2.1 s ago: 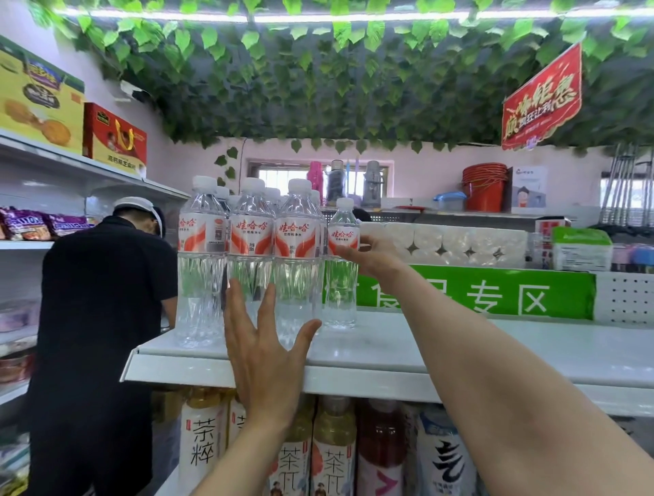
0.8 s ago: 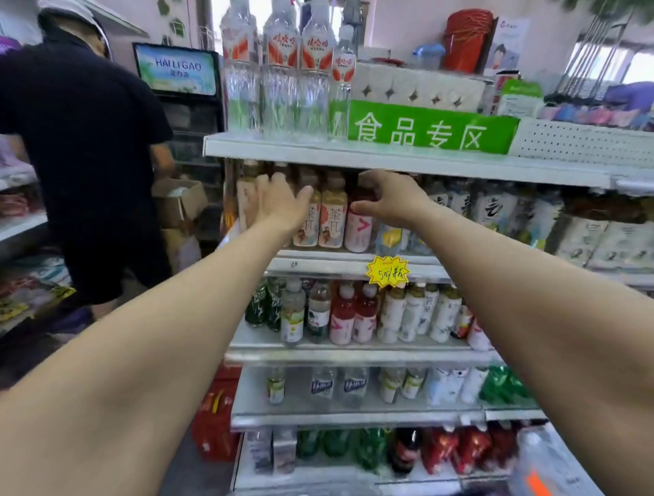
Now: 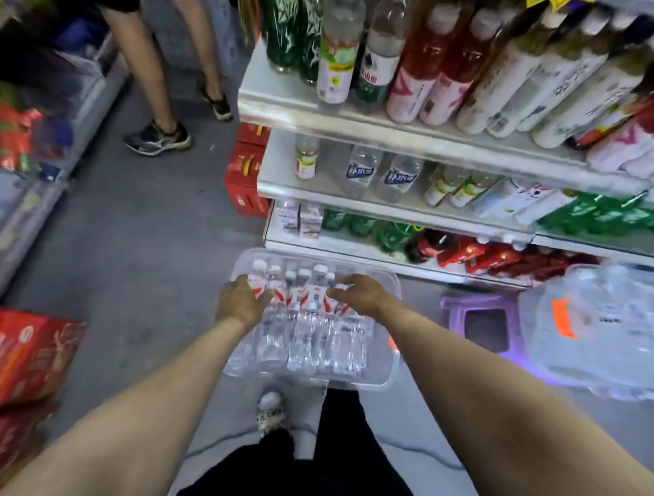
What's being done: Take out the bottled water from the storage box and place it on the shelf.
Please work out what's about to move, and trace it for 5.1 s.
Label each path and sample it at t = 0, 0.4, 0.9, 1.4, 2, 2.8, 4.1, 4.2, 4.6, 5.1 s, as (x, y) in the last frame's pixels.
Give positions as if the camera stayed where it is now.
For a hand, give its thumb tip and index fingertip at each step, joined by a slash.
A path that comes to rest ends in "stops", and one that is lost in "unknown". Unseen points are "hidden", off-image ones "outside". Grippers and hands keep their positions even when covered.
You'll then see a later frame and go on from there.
clear water bottle with red-and-white label: (311, 318) (311, 318) (319, 316) (369, 248) outside hidden hidden hidden hidden hidden
clear water bottle with red-and-white label: (250, 310) (249, 304) (256, 320) (294, 241) outside hidden hidden hidden hidden hidden
left hand: (271, 291)/(248, 285) (264, 307)/(235, 294) (275, 315)/(257, 320) (307, 224)/(311, 231) outside unknown
right hand: (328, 291)/(345, 281) (301, 311)/(321, 306) (304, 311)/(311, 314) (355, 247)/(356, 242) outside unknown

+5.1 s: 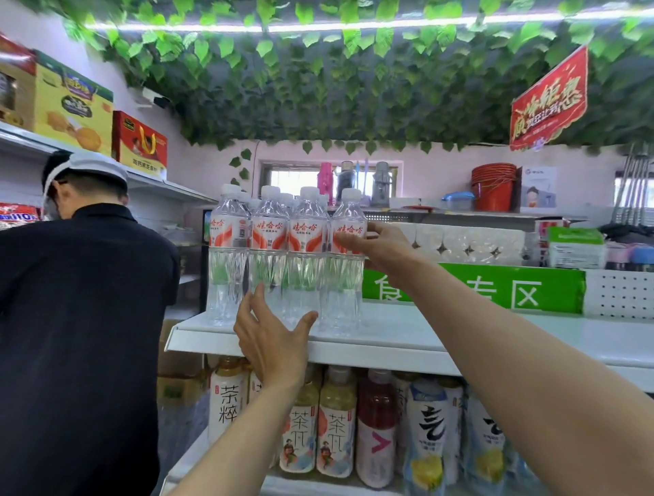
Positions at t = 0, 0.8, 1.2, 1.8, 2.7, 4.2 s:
clear water bottle with red-and-white label: (345, 261) (346, 248) stops
left hand: (313, 310)/(260, 285) (257, 299)/(228, 286) (238, 425)/(216, 397) outside outside unknown
right hand: (334, 239)/(346, 234) (325, 280)/(350, 247) (313, 455)/(345, 397) outside unknown

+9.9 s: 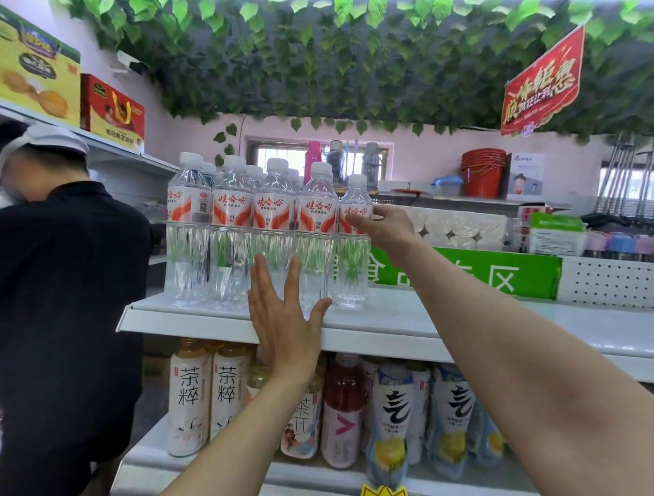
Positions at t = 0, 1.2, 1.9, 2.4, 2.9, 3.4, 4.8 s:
clear water bottle with red-and-white label: (353, 242) (300, 292) stops
left hand: (324, 297)/(291, 258) outside outside outside outside outside outside
right hand: (342, 216)/(352, 215) outside outside outside outside outside outside

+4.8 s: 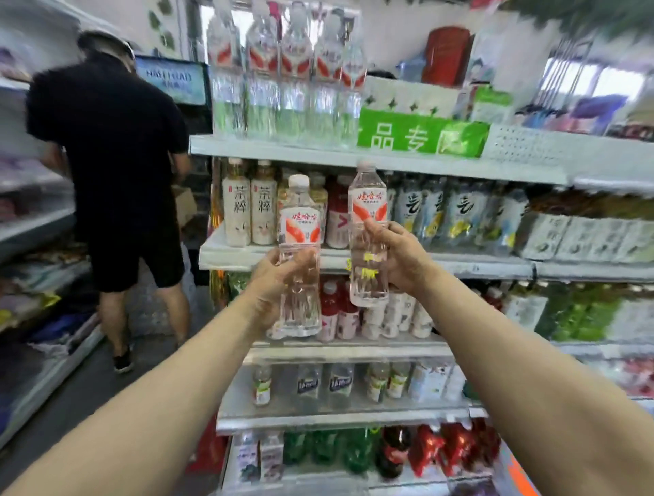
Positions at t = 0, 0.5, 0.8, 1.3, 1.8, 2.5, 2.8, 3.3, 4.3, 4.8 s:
clear water bottle with red-and-white label: (368, 235) (376, 62) (364, 76) (354, 93) (353, 93) (355, 87) stops
clear water bottle with red-and-white label: (299, 256) (305, 152) (310, 141) (327, 139) (340, 140) (364, 146) (396, 141) (421, 81) (372, 101) (372, 100)
left hand: (314, 255)/(311, 249) (325, 143)/(310, 147) (328, 131)/(313, 135) (339, 137)/(332, 136) (354, 136)/(343, 138) (376, 137)/(365, 142) (410, 130)/(386, 136) (379, 113)/(334, 91) (365, 133)/(320, 104) (363, 133)/(320, 104)
right hand: (363, 225)/(364, 226) (369, 51)/(368, 59) (354, 68)/(361, 70) (343, 84)/(355, 86) (343, 91)/(359, 83) (380, 92)/(365, 109) (399, 111)/(393, 111) (425, 52)/(420, 58) (368, 85)/(371, 83) (380, 86)/(395, 83)

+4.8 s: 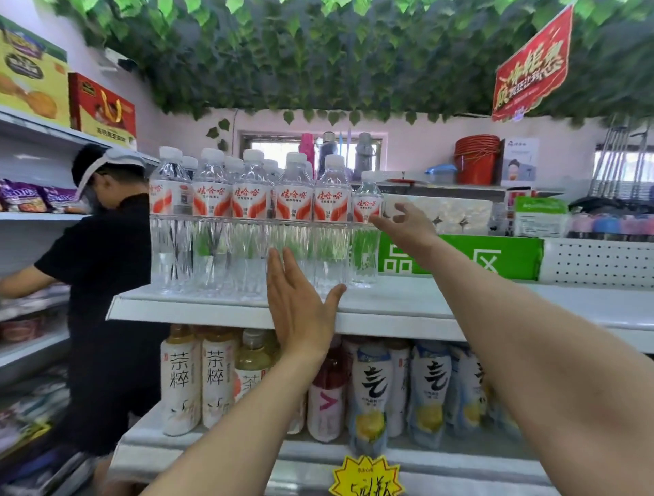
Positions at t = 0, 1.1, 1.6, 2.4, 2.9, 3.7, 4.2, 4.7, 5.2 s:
left hand: (342, 281)/(279, 248) outside outside outside outside outside outside outside outside
right hand: (369, 216)/(393, 208) outside outside outside outside outside outside outside outside

